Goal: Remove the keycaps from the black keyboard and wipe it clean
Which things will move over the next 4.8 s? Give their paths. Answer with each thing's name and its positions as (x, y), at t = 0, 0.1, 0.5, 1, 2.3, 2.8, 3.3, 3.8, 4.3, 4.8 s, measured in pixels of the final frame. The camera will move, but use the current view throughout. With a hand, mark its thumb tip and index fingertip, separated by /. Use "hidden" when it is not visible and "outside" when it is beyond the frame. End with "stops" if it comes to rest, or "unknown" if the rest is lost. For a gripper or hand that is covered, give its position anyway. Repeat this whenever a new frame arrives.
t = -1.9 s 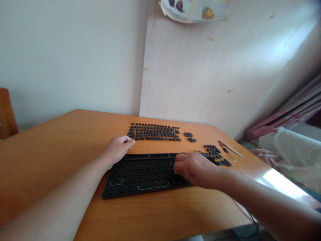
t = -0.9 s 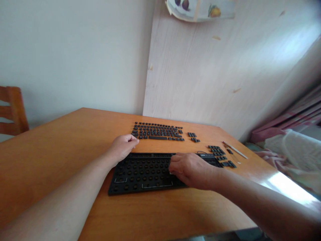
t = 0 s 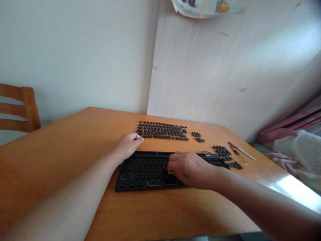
crumpled white cleaning wipe: (170, 173) (172, 173) (167, 173) (154, 173) (137, 174) (146, 174) (139, 172) (170, 166) (184, 161) (180, 160)
left hand: (145, 140)/(141, 145) (145, 140)/(141, 145) (145, 140)/(142, 145) (146, 141)/(143, 146) (145, 142)/(144, 146) (146, 145)/(145, 148) (146, 145)/(145, 147) (152, 143)/(150, 147) (151, 146)/(149, 150) (166, 153)/(165, 152)
right hand: (174, 172)/(176, 177) (175, 173)/(177, 178) (171, 173)/(173, 178) (158, 172)/(159, 177) (141, 173)/(141, 177) (151, 174)/(149, 177) (143, 172)/(140, 175) (163, 155)/(164, 155) (175, 151)/(176, 152) (173, 149)/(173, 149)

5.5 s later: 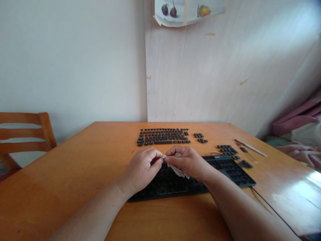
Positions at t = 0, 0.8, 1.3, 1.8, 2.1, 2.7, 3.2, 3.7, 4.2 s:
crumpled white cleaning wipe: (177, 168) (167, 168) (168, 174) (167, 171) (165, 168) (161, 177) (163, 179) (163, 181) (166, 183)
left hand: (162, 160)/(162, 163) (153, 156)/(154, 158) (152, 160)/(154, 162) stops
right hand: (165, 159)/(167, 160) (167, 169)/(165, 171) (168, 175)/(167, 180) (168, 172)/(165, 176) (167, 170)/(163, 174) (163, 176)/(164, 181) (164, 179)/(165, 185) (163, 182)/(162, 188) (166, 185)/(163, 191)

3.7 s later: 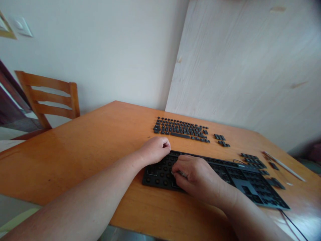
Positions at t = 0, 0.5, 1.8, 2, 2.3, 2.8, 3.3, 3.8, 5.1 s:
crumpled white cleaning wipe: (179, 173) (182, 176) (240, 187) (239, 187) (233, 187) (228, 185) (217, 185) (216, 190) (218, 195)
right hand: (178, 174)/(177, 180) (183, 178)/(179, 183) (240, 190)/(235, 190) (237, 191)/(232, 192) (232, 189)/(227, 190) (225, 187)/(222, 188) (217, 190)/(211, 189) (216, 196)/(204, 191) (218, 202)/(210, 199)

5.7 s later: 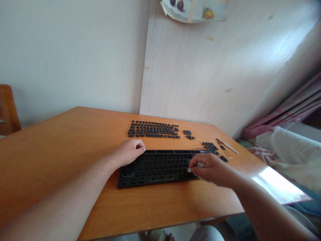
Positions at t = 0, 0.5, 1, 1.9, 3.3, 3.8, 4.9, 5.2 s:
crumpled white cleaning wipe: (196, 167) (186, 170) (177, 171) (167, 171) (148, 173) (148, 173) (140, 173) (138, 173)
right hand: (193, 171)/(191, 173) (186, 172)/(185, 173) (177, 173)/(177, 176) (166, 174)/(166, 176) (150, 176)/(149, 179) (150, 176)/(149, 180) (140, 175)/(138, 180) (138, 175)/(136, 181)

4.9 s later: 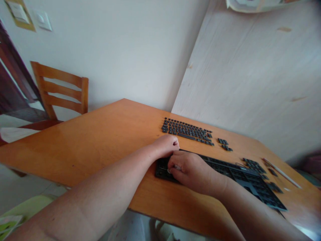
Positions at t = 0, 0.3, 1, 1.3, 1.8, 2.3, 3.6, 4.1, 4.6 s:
crumpled white cleaning wipe: (175, 167) (174, 167) (187, 167) (205, 169) (215, 159) (215, 142) (179, 166) (157, 169) (158, 166)
left hand: (177, 149)/(177, 151) (177, 149)/(177, 150) (177, 146)/(176, 148) (181, 136)/(180, 140) (200, 138)/(200, 134) unknown
right hand: (175, 170)/(173, 174) (174, 169)/(171, 174) (181, 160)/(180, 163) (203, 153)/(201, 155) (222, 145)/(217, 147) (230, 151)/(215, 138) (226, 147)/(213, 149) (240, 145)/(233, 153) (234, 149)/(230, 157)

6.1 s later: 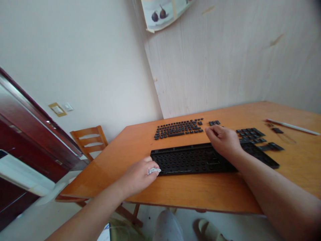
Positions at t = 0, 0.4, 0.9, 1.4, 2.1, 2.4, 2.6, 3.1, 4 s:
crumpled white cleaning wipe: (153, 171) (158, 174) (155, 170) (154, 172) (162, 172) (160, 170) (160, 170) (170, 167) (175, 164)
left hand: (157, 173)/(158, 172) (157, 175)/(156, 178) (155, 170)/(158, 171) (156, 174)/(159, 175) (161, 174)/(167, 173) (161, 172)/(164, 173) (159, 171)/(165, 173) (169, 167)/(174, 170) (177, 164)/(179, 167)

